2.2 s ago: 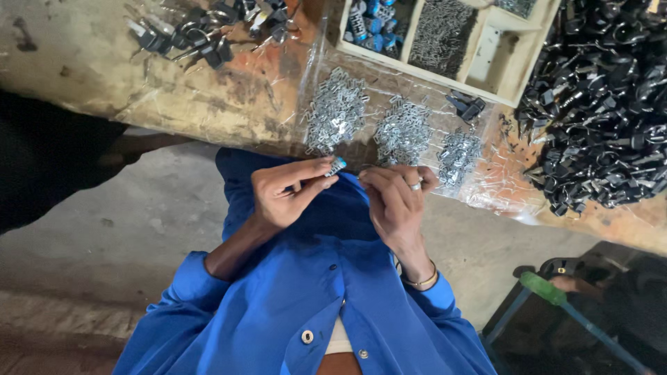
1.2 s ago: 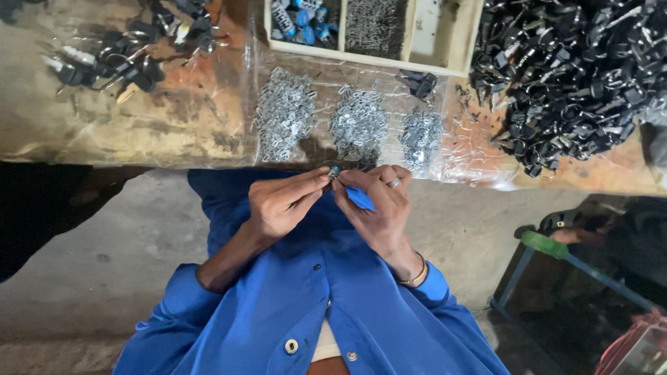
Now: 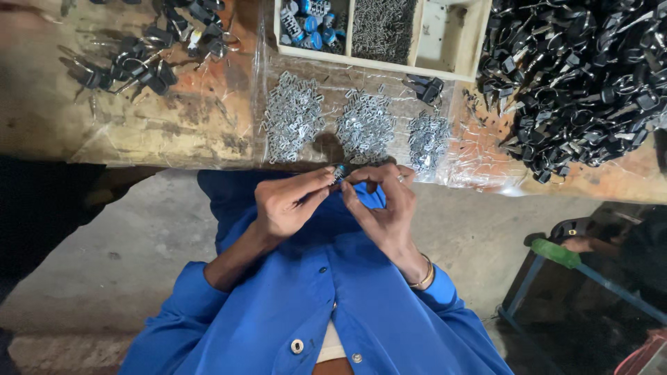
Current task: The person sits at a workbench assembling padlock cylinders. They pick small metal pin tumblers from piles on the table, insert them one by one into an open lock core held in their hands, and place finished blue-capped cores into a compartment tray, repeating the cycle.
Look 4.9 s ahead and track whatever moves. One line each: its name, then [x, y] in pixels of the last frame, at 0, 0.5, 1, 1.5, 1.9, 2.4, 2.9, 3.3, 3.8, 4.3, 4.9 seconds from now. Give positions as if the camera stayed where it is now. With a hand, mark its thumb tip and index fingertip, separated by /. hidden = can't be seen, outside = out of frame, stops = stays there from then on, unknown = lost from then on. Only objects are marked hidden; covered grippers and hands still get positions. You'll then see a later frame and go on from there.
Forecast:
blue-capped lock core: [339, 174] [342, 191] [332, 177] [337, 176] [326, 176] [320, 173] [324, 173] [327, 171] [331, 169] [333, 179] [327, 164]
bunch of black-headed keys: [425, 89] [425, 89] [425, 89] [425, 89] [425, 89] [425, 89] [425, 89] [425, 89] [425, 89] [425, 89] [368, 162]
left hand: [328, 185]/[326, 172] [336, 201]/[333, 188] [325, 190]/[321, 174] [324, 188]/[326, 174] [321, 187]/[315, 174] [315, 186]/[308, 171] [320, 186]/[314, 170] [323, 183]/[316, 167] [321, 181]/[320, 172] [329, 185]/[327, 176] [323, 164]/[322, 158]
right hand: [344, 187]/[355, 177] [360, 193]/[373, 175] [366, 184]/[367, 180] [340, 189]/[353, 179] [345, 179]/[350, 166] [345, 185]/[355, 171] [354, 185]/[362, 184] [337, 184]/[346, 177] [331, 185]/[345, 177] [369, 151]/[371, 145] [371, 165]/[377, 153]

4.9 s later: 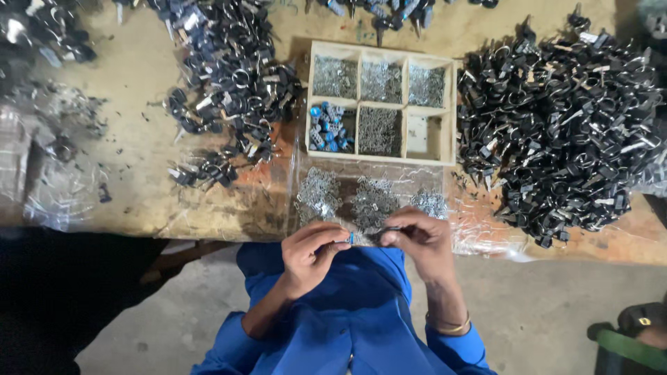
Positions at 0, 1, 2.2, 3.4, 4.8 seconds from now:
blue-capped lock core: [347, 239] [350, 268] hidden hidden hidden
bunch of black-headed keys: [381, 235] [372, 263] hidden hidden hidden
bunch of black-headed keys: hidden hidden [511, 166] [424, 181] hidden
left hand: [344, 239]/[343, 233] [347, 267]/[342, 259] [326, 153]/[323, 137] [359, 141]/[366, 110] [365, 138]/[369, 121]
right hand: [386, 239]/[390, 229] [368, 275]/[366, 267] [502, 162]/[509, 157] [419, 185]/[432, 173] [385, 149]/[389, 139]

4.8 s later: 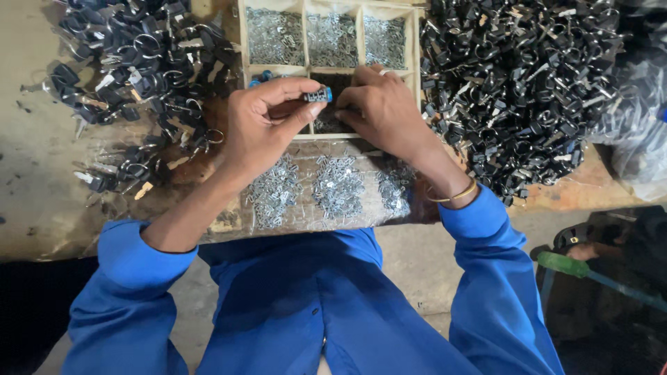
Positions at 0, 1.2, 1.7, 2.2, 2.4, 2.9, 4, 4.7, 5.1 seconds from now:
blue-capped lock core: [318, 96] [321, 110] [324, 112] [333, 109] [332, 104] [330, 105] [329, 108] [330, 107] [329, 114]
left hand: [316, 107]/[319, 85] [322, 118]/[319, 102] stops
right hand: [340, 114]/[343, 103] [336, 110]/[335, 101] [337, 115]/[328, 104] [346, 117]/[337, 97] [345, 111]/[345, 96] [344, 99]/[345, 93] [369, 91]/[365, 99] [349, 107]/[350, 99] [339, 106]/[336, 105]

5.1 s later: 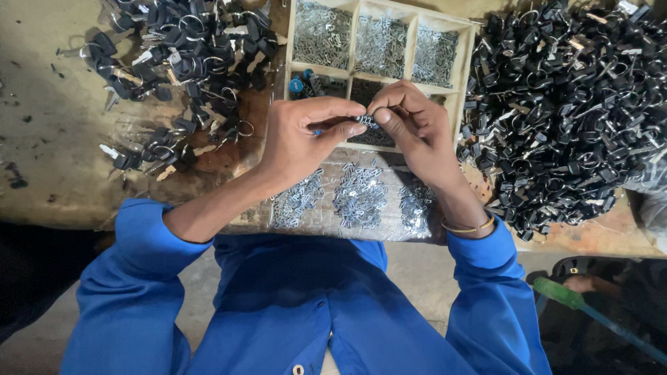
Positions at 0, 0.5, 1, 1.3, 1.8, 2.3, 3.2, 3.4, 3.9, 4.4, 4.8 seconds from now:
right hand: [378, 115]/[375, 113] [374, 116]/[371, 112] [376, 117]/[379, 109] [386, 104]/[390, 97] [387, 107]/[390, 99] [375, 123]/[374, 110] [379, 112]/[378, 107] [373, 118]/[375, 112] [388, 103]/[392, 95] [374, 120]/[363, 107] [386, 113]/[385, 106]

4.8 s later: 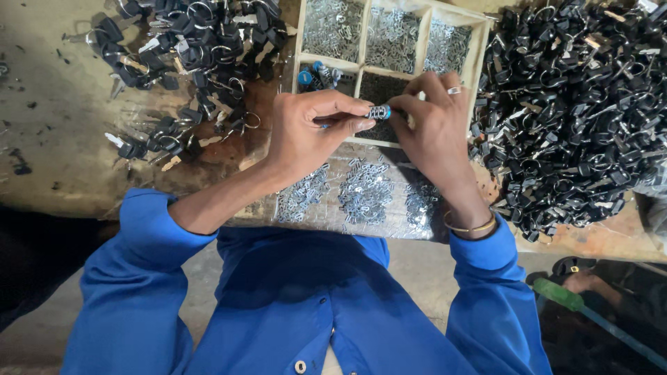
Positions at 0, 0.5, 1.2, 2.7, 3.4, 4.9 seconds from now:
blue-capped lock core: [378, 112] [377, 113] [374, 110] [300, 220] [320, 221] [337, 235]
left hand: [365, 121]/[365, 110] [365, 122]/[366, 110] [363, 117]/[365, 106] [295, 230]/[290, 214] [315, 232]/[309, 219] [324, 244]/[327, 240]
right hand: [394, 109]/[395, 102] [387, 106]/[388, 104] [419, 120]/[381, 99] [332, 232]/[329, 225] [329, 228]/[342, 222] [342, 246]/[351, 243]

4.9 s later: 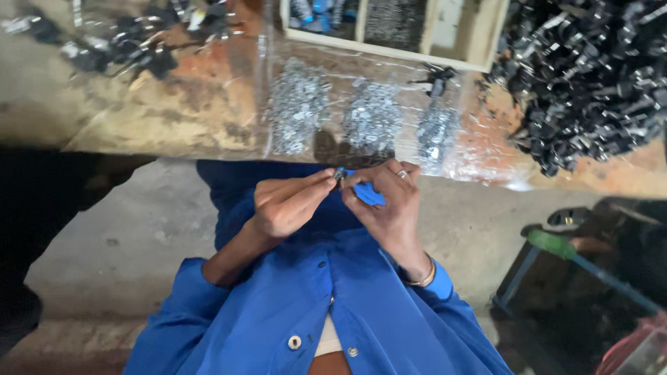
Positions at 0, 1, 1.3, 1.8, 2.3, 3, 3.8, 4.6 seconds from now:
blue-capped lock core: [340, 174] [331, 169] [334, 169] [344, 176] [328, 171] [321, 165] [331, 160] [331, 162]
left hand: [325, 185]/[329, 179] [326, 181]/[318, 168] [328, 180]/[323, 166] [330, 185]/[333, 180] [322, 181]/[316, 169] [315, 176]/[307, 164] [324, 172]/[317, 158] [325, 173]/[319, 159]
right hand: [344, 187]/[355, 183] [374, 188]/[380, 183] [349, 179]/[351, 169] [347, 192]/[352, 185] [390, 179]/[406, 161] [392, 181]/[414, 161] [340, 171]/[351, 164] [349, 182]/[352, 176]

